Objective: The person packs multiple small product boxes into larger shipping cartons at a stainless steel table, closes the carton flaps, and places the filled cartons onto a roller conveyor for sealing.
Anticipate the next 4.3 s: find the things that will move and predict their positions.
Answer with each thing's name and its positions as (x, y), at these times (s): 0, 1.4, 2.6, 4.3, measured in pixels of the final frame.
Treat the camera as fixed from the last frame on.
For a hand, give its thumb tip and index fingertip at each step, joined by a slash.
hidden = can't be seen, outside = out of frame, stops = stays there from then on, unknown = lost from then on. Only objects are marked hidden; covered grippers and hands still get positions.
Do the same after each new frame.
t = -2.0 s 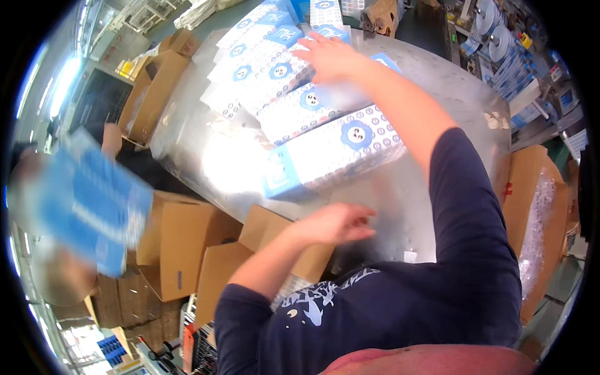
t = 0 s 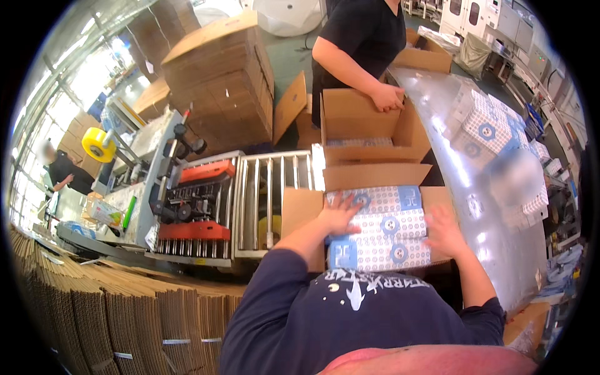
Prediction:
brown cardboard shipping carton: (370, 223) (361, 222) (204, 185) hidden
left hand: (361, 235)/(361, 209) (321, 207)/(319, 201) (218, 198)/(205, 183) unknown
right hand: (425, 247)/(427, 222) (397, 212)/(409, 197) (275, 233)/(278, 233) (351, 259)/(347, 252)

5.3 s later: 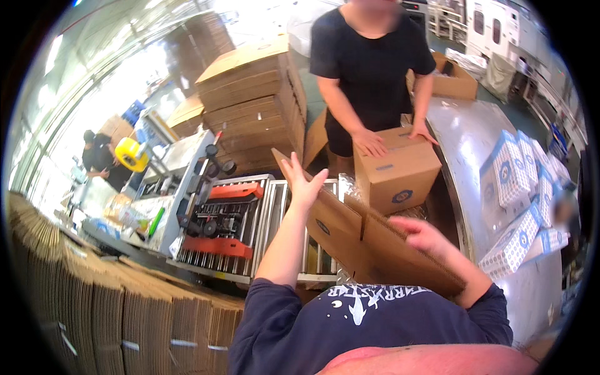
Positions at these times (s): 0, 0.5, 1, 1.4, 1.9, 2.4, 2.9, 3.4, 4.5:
brown cardboard shipping carton: (370, 239) (375, 219) (341, 212) (371, 223) (363, 221) (398, 228) (333, 225) (382, 233) (363, 237)
left hand: (327, 174)/(293, 153) (333, 213)/(332, 173) (300, 203)/(284, 200) (345, 228)/(332, 200) (336, 256)/(342, 224) (345, 246)/(338, 239) (322, 244)/(326, 222) (343, 261)/(330, 233) (491, 188)/(490, 176)
right hand: (411, 246)/(395, 222) (433, 234)/(419, 198) (446, 203)/(447, 204) (425, 211)/(427, 188) (402, 187)/(398, 178) (449, 202)/(447, 190) (421, 194)/(408, 185) (446, 231)/(457, 213) (525, 269)/(537, 258)

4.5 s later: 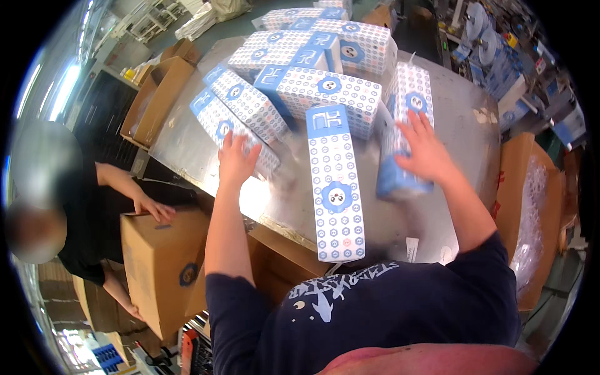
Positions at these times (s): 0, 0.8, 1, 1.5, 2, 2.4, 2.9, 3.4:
bunch of blue and white product packs: (333, 169) (331, 151) (327, 181) (176, 318) (271, 301) (278, 292) (283, 295) (276, 290)
left hand: (258, 150)/(247, 139) (296, 238)/(266, 189) (303, 275)/(286, 236) (162, 368)/(145, 331) (282, 319)/(261, 295) (304, 302)/(292, 279) (292, 286)/(286, 273) (269, 307)/(243, 280)
right hand: (397, 161)/(400, 127) (408, 157)/(395, 132) (409, 198)/(395, 164) (314, 334)/(282, 320) (497, 172)/(500, 163) (483, 184)/(484, 178) (502, 186)/(502, 180) (356, 221)/(350, 201)

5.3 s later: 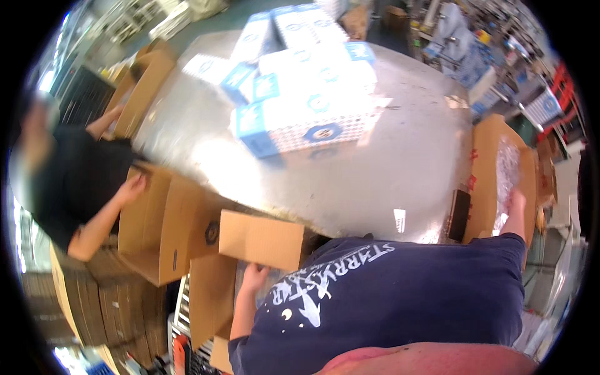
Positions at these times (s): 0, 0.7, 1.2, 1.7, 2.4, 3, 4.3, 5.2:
brown cardboard shipping carton: (242, 270) (242, 270) (242, 270) (242, 270) (242, 270) (256, 283) (252, 283) (181, 373)
bunch of blue and white product packs: (309, 105) (308, 121) (337, 146) (245, 319) (254, 318) (250, 308) hidden hidden
left hand: (268, 266)/(262, 259) (288, 149)/(265, 144) (304, 178)/(300, 167) (212, 310)/(201, 295) (263, 344)/(254, 321) (275, 335)/(253, 321) (232, 313)/(221, 313) (181, 365)/(173, 366)
right hand: (511, 191)/(510, 193) (332, 92)/(340, 65) (380, 104)/(363, 101) (335, 283)/(318, 285) (276, 283)/(269, 267) (275, 221)/(258, 208) (258, 252)/(244, 229) (176, 344)/(167, 338)

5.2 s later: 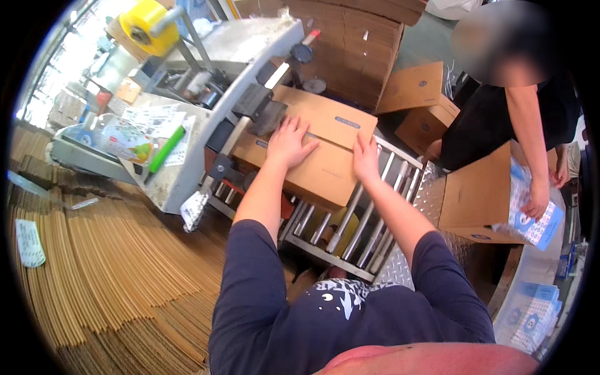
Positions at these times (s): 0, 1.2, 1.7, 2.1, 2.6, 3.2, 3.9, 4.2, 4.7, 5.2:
brown cardboard shipping carton: (309, 145) (257, 207) (257, 207) hidden hidden hidden hidden hidden hidden hidden
brown cardboard shipping carton: hidden hidden hidden (437, 240) (428, 268) (458, 264) (432, 238) (436, 241) (469, 256) (458, 261)
right hand: (355, 149)/(363, 134) (423, 319)/(423, 315) (396, 335)/(398, 326) outside/(488, 374) (485, 368)/(486, 343) (515, 325)/(527, 307) (524, 311)/(526, 313) (479, 314)/(478, 312) (545, 259)/(545, 250) (515, 301)/(521, 288)

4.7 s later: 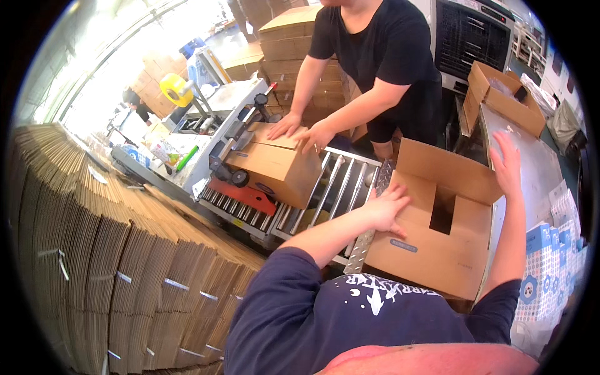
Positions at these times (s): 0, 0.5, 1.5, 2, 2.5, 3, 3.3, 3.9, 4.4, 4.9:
brown cardboard shipping carton: (436, 223) (437, 239) (406, 233) (420, 251) (386, 231) stops
bunch of blue and white product packs: (536, 272) (536, 272) (536, 272) (536, 272) (523, 288) (517, 275) (531, 266) (449, 164) (379, 254) hidden
left hand: (395, 236)/(399, 192) (369, 230)/(362, 231) (356, 239)/(357, 215) (389, 257)/(380, 229) (488, 307)/(488, 302) (514, 256)/(509, 254) (506, 265)/(517, 251) (414, 175)/(420, 163) (379, 243)/(385, 235) (407, 277)/(407, 267)
right hand: (477, 164)/(477, 159) (493, 239)/(499, 226) (461, 268)/(473, 245) (506, 276)/(515, 255) (545, 286)/(557, 280) (533, 300)/(529, 294) (533, 318)/(542, 300) (447, 320)/(450, 301) unknown

